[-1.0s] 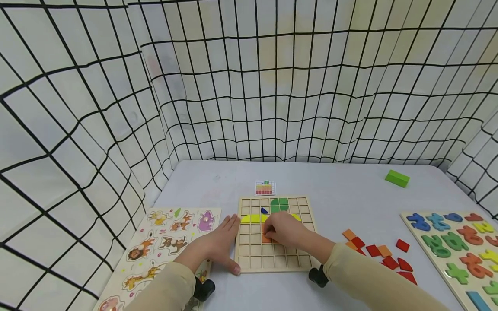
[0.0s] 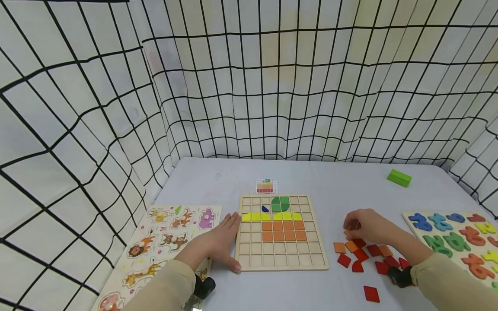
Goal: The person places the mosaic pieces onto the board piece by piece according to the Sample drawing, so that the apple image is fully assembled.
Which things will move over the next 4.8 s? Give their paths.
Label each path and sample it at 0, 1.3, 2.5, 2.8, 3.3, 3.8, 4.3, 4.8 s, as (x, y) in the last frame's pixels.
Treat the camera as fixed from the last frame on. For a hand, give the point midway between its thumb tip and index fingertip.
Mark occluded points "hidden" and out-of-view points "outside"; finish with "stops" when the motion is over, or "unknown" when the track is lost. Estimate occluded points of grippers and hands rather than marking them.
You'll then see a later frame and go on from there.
orange square tile: (349, 233) (260, 222) (256, 227) stops
orange square tile: (385, 251) (385, 251) (385, 251) (385, 251) (385, 251) (385, 250) (353, 225) (271, 227)
right hand: (333, 233) (251, 221) (246, 224) (264, 219) (349, 230) (370, 248) (340, 226) (262, 226)

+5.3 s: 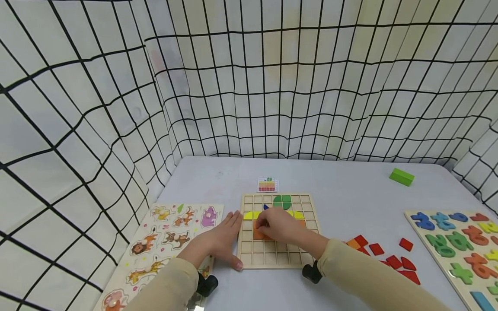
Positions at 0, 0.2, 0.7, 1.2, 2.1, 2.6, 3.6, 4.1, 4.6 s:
orange square tile: (353, 244) (353, 244) (353, 244) (353, 244) (352, 240) (339, 223) (247, 224) stops
right hand: (248, 230) (247, 231) (254, 227) (321, 224) (336, 240) (324, 225) (236, 221) (236, 222) (241, 221)

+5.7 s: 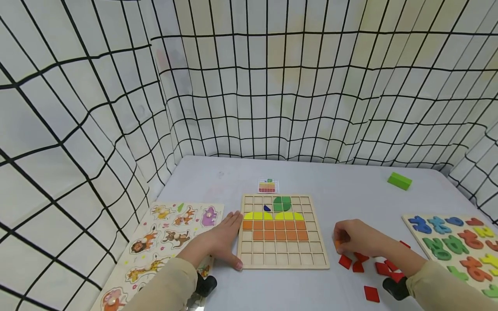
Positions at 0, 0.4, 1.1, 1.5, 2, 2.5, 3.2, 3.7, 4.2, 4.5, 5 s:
orange square tile: (339, 245) (304, 229) (248, 234) stops
red square tile: (361, 242) (361, 242) (361, 242) (361, 242) (361, 242) (360, 242) (360, 240) (339, 229) (273, 235) (250, 243) (247, 245)
right hand: (325, 246) (294, 229) (236, 230) (235, 232) (235, 233) (294, 217) (347, 241) (328, 231) (264, 233) (241, 240) (237, 243)

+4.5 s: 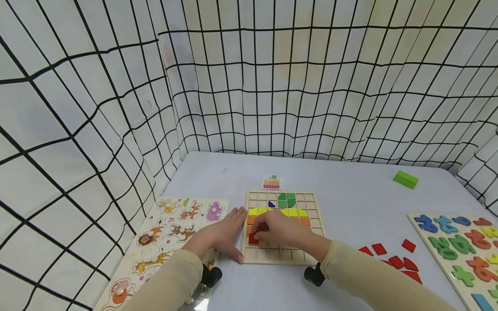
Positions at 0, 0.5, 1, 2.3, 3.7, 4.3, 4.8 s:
red square tile: (409, 245) (409, 245) (409, 245) (409, 246) (264, 241) stops
right hand: (245, 236) (241, 238) (244, 235) (391, 243) (254, 237) (252, 239) (290, 227)

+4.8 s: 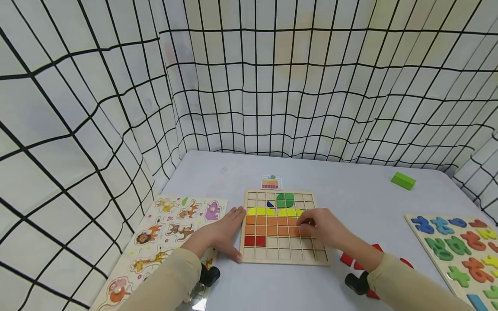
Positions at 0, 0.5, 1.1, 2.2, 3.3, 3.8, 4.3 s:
red square tile: (377, 247) (377, 247) (364, 234) (272, 241) stops
red square tile: (347, 258) (347, 258) (347, 258) (347, 258) (347, 258) (345, 257) (336, 248)
right hand: (288, 227) (358, 242) (352, 236) (261, 238) (324, 239) (333, 258) (325, 247)

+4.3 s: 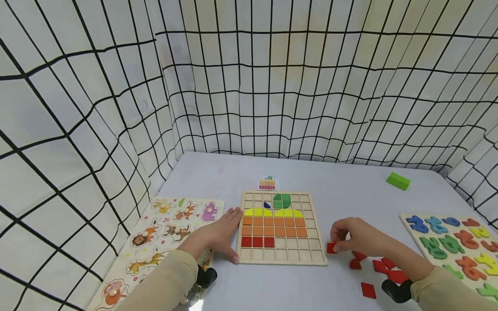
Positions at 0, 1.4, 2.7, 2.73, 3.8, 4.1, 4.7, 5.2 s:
red square tile: (332, 248) (280, 243) stops
red square tile: (360, 255) (360, 255) (358, 247) (355, 245) (292, 242) stops
right hand: (321, 247) (271, 239) (344, 247) (342, 245) (281, 238) (281, 239) (309, 234) (372, 252)

